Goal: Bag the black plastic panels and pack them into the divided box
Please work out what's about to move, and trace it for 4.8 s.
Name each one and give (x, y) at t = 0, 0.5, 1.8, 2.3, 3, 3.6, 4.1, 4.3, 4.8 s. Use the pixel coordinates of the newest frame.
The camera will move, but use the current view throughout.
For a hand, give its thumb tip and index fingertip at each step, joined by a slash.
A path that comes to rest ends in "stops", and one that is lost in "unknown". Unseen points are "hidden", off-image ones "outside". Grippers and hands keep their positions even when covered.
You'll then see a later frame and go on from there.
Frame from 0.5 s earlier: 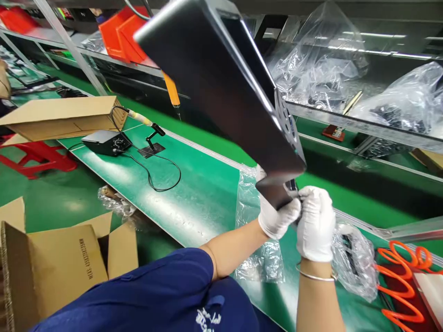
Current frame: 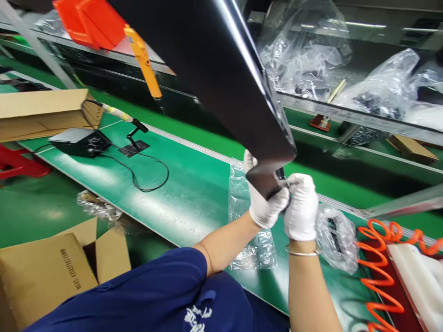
black plastic panel: (232, 92) hidden (246, 165) (243, 172) (300, 196) (292, 203) (313, 195) (300, 197) (298, 188)
right hand: (300, 181)/(285, 184) (325, 200)/(309, 194) (269, 210)/(269, 203) (267, 222)/(269, 202) (287, 212)/(276, 209) (282, 198)/(270, 202) (298, 209)/(284, 207) (282, 201)/(270, 203) (418, 253)/(422, 236)

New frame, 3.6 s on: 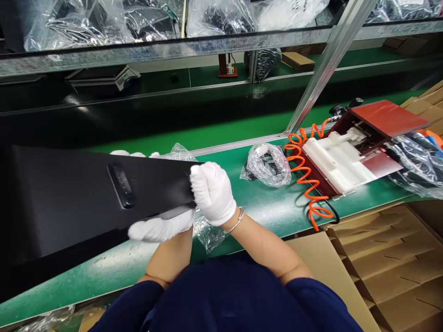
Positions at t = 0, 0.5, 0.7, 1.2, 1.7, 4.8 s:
black plastic panel: (97, 196) (78, 180) (79, 187) (177, 156) (272, 234) (360, 168)
left hand: (120, 230)/(124, 156) (40, 231)/(125, 149) (38, 248)/(121, 156) (146, 161)/(197, 157) (260, 199)/(270, 218) unknown
right hand: (188, 171)/(184, 181) (198, 173)/(191, 178) (187, 174)/(185, 182) (287, 148)/(287, 132) (417, 246)/(404, 233) (257, 200)/(258, 208)

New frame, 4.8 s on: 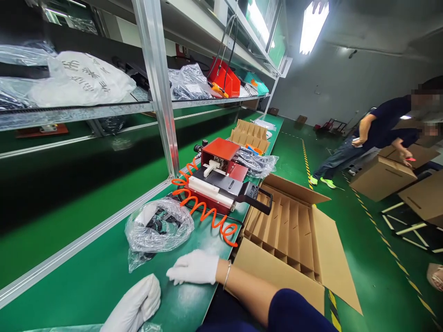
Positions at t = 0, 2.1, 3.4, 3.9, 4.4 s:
black plastic panel: (227, 186) (227, 186) (250, 207) (205, 273) outside
right hand: (165, 278)/(173, 284) (236, 199)/(231, 192) (302, 206)/(292, 199) (228, 158)/(223, 164) (139, 290)/(133, 255)

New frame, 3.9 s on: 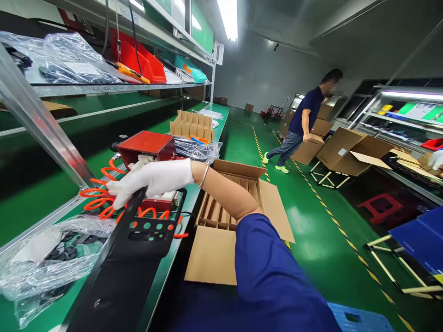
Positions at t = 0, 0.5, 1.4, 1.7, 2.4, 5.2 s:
right hand: (127, 145)/(129, 154) outside unknown

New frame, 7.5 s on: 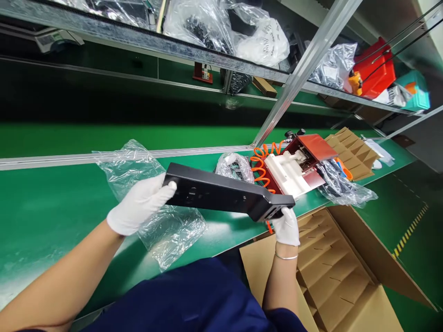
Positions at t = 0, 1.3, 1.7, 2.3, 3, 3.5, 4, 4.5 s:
black plastic panel: (232, 196) (186, 253) (220, 234) (249, 201) (224, 214) (226, 214) (212, 213) (208, 206)
long clear plastic bag: (152, 212) (152, 212) (148, 191) (115, 171) (113, 172) (120, 170) (121, 171) hidden
left hand: (177, 181)/(178, 188) (59, 257)/(77, 257) (136, 155)/(118, 141) (154, 176)/(147, 172) (171, 187)/(165, 197) (177, 192)/(169, 202) (175, 195)/(167, 206) unknown
right hand: (282, 204)/(283, 198) (258, 214)/(256, 217) (281, 225)/(276, 216) (293, 221)/(293, 220) (276, 221)/(273, 213) (269, 219)/(267, 215) (250, 219)/(252, 224) (249, 217)/(249, 215)

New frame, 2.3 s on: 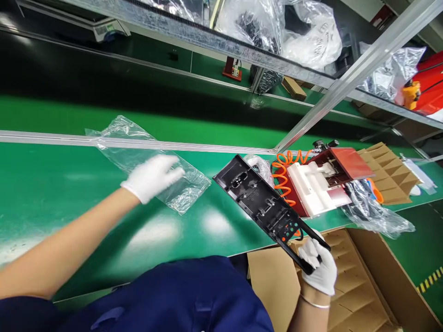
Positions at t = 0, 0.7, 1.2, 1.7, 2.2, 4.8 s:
black plastic panel: (267, 208) (240, 217) (242, 218) (229, 215) (226, 207) (207, 191)
long clear plastic bag: (145, 159) (144, 159) (150, 159) (151, 159) hidden (199, 185)
left hand: (180, 169)/(173, 164) (193, 182)/(186, 191) (199, 188)/(190, 197) (197, 191)/(188, 200) unknown
right hand: (315, 241)/(314, 239) (296, 237)/(292, 228) (288, 233)/(284, 227) (268, 229)/(269, 234) (267, 227)/(266, 225) unknown

